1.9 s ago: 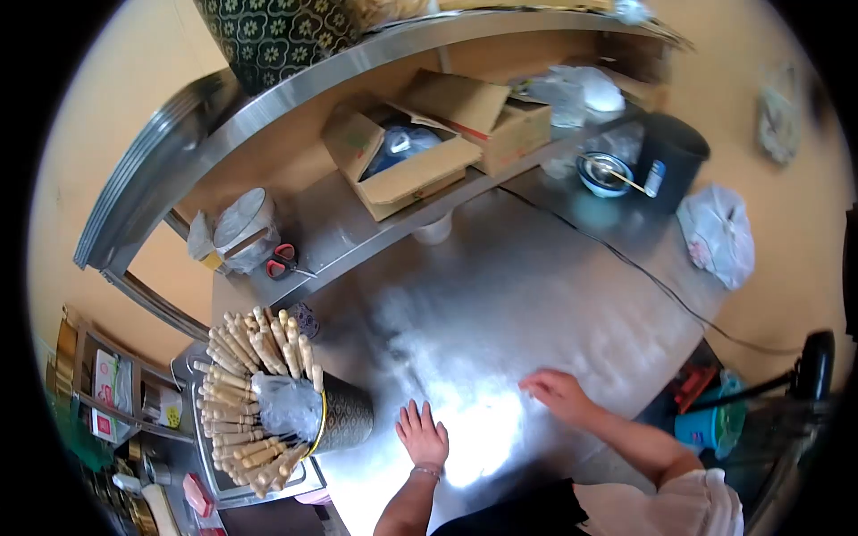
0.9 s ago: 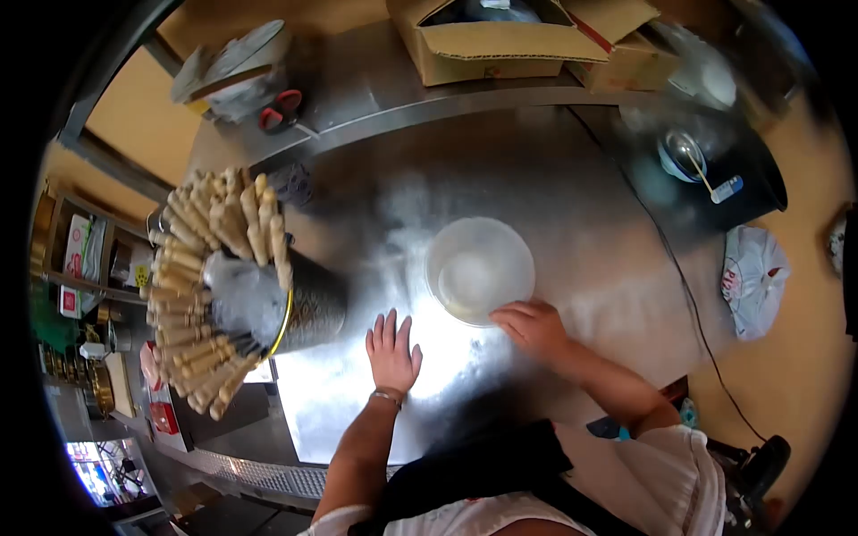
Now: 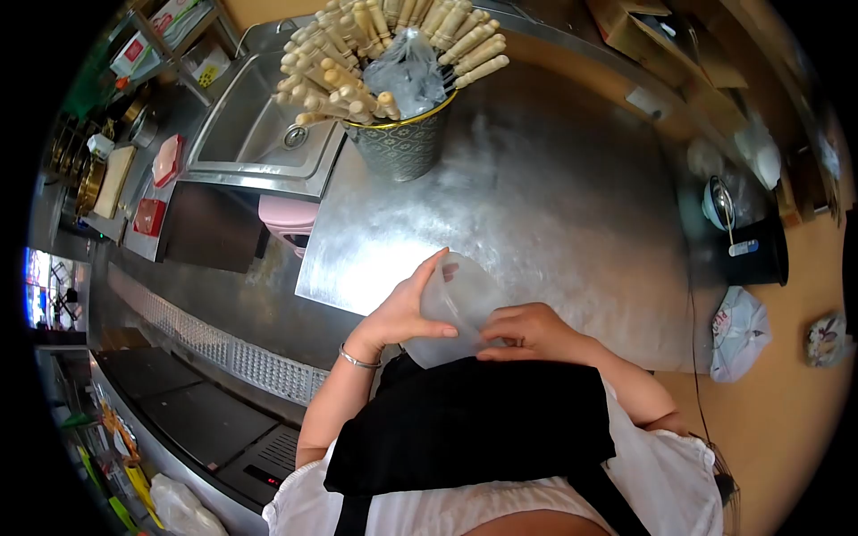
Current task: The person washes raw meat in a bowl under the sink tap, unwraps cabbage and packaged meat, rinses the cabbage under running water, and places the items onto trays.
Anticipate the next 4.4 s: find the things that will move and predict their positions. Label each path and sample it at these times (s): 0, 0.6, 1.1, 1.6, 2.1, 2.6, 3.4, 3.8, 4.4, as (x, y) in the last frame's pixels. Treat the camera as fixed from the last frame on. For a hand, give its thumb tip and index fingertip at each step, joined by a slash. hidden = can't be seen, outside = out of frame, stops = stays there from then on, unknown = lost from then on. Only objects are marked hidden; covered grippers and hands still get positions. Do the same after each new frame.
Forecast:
clear plastic bowl: (459, 311) (441, 312) (567, 223) (551, 184) (603, 244) (618, 300) (420, 288) (249, 297) (173, 269)
clear plastic bowl: (445, 314) (410, 316) (312, 305) (322, 326) (502, 250) (622, 96) (622, 96) hidden hidden
left hand: (455, 337)/(445, 248) (435, 342)/(431, 263) (373, 382)/(291, 268) (297, 357)/(236, 327) (452, 308)/(382, 249) (556, 147)/(530, 110) (375, 320)/(377, 306) (235, 331)/(248, 316) (156, 300)/(171, 289)
right hand: (486, 354)/(487, 344) (478, 338)/(484, 340) (578, 259)/(587, 257) (554, 247)/(556, 245) (587, 294)/(590, 291) (590, 332)/(596, 331) (443, 336)/(445, 329) (272, 351)/(269, 340) (199, 252)/(199, 245)

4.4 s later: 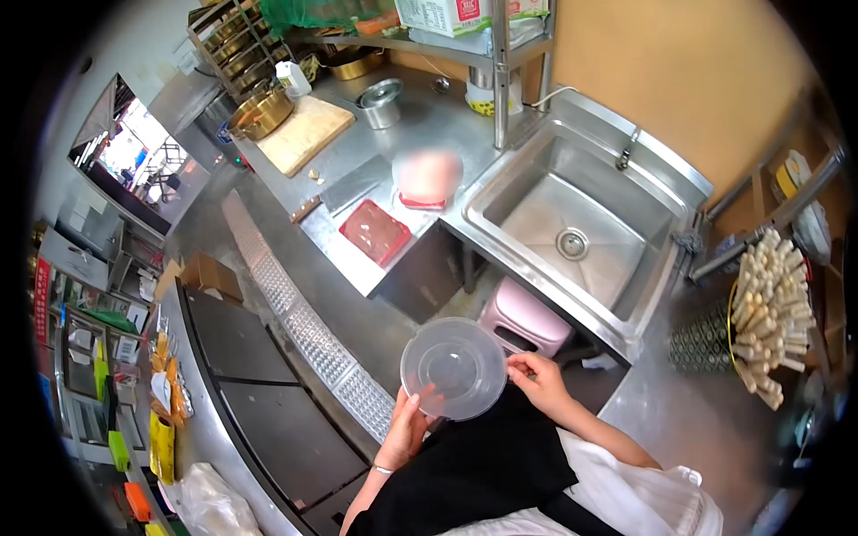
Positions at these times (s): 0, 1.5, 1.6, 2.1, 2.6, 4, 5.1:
clear plastic bowl: (453, 368) (560, 224) (572, 221) (587, 211) (593, 189) stops
red tray with cabbage leaf: (374, 232) (376, 263) (371, 264) (388, 233) (446, 229) (554, 182) (559, 188)
dark raw meat slices: (374, 230) (376, 263) (372, 264) (388, 234) (445, 229) (552, 174) (562, 182)
left hand: (412, 396)/(416, 374) (340, 243)/(346, 242) (338, 248)/(347, 248) (365, 238)/(374, 231) (432, 231)/(433, 224) (538, 187)/(535, 178) (537, 186)/(538, 180)
right hand: (509, 372)/(507, 361) (583, 262)/(590, 266) (587, 257)/(592, 263) (586, 255)/(582, 259) (596, 177)/(601, 164) (546, 179)/(547, 147) (568, 168)/(570, 163)

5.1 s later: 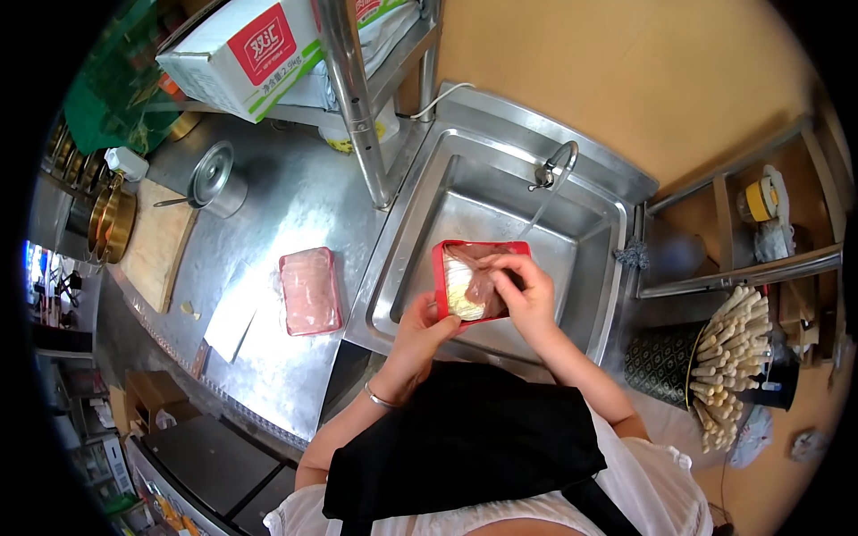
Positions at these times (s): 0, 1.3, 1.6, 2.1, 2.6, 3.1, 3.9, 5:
red tray with cabbage leaf: (480, 281) (463, 270) (462, 271) (459, 276) (461, 276) (433, 276) (256, 370) (271, 355)
dark raw meat slices: (485, 279) (481, 264) (484, 262) (485, 268) (503, 268) (549, 260) (521, 267) (522, 258)
left hand: (457, 316)/(453, 295) (439, 307)/(434, 289) (442, 310)/(437, 290) (441, 313)/(434, 293) (437, 314)/(432, 294) (409, 318)/(409, 297) (264, 413)/(259, 395) (405, 249)/(410, 226)
right hand: (494, 275)/(495, 266) (475, 290)/(481, 250) (481, 285)/(490, 267) (492, 271)/(500, 265) (520, 265)/(526, 263) (565, 248)/(558, 236) (496, 286)/(502, 262) (516, 241)/(515, 251)

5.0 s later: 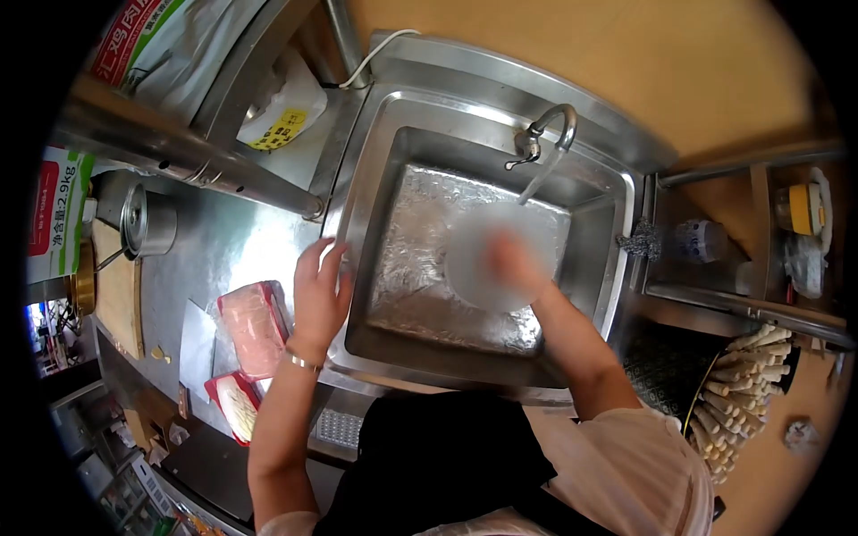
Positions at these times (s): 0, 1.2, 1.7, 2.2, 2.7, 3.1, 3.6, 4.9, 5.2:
dark raw meat slices: (501, 255) (480, 263) (471, 268) (476, 254) (477, 265) (481, 262) (482, 264) (470, 260) (468, 261)
right hand: (493, 234)/(492, 246) (473, 259)/(467, 258) (467, 261)/(465, 260) (465, 262)/(475, 239) (478, 268)/(476, 270) (472, 271)/(483, 254) (483, 281)/(487, 273) (473, 269)/(481, 255) (459, 265)/(466, 264)

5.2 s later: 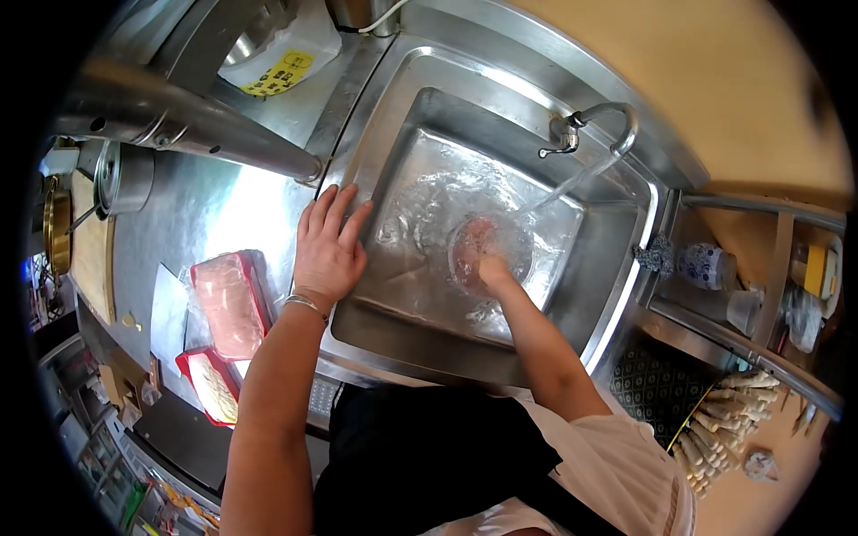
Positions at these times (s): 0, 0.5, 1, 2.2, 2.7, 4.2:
right hand: (464, 248)/(469, 248) (491, 282)/(494, 270) (464, 248)/(470, 234) (487, 240)/(483, 240) (488, 283)/(495, 265) (467, 267)/(475, 251)

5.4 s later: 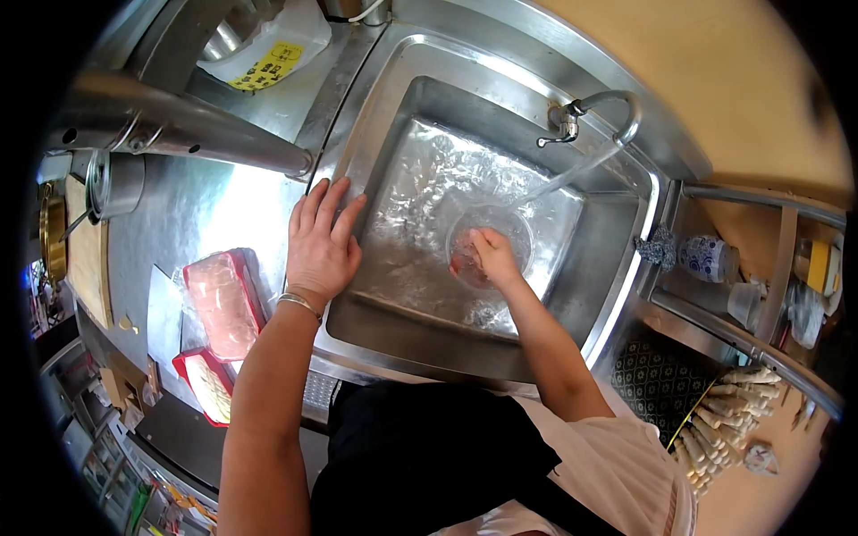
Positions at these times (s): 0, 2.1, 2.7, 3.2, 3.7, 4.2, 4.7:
dark raw meat slices: (468, 255) (462, 243) (487, 250) (483, 255) (478, 262) (468, 255) (485, 251)
right hand: (472, 238)/(467, 238) (458, 251)/(466, 236) (494, 275)/(495, 258) (441, 212)/(445, 204) (491, 243)/(500, 242) (474, 247)/(476, 241) (489, 246)/(489, 228)

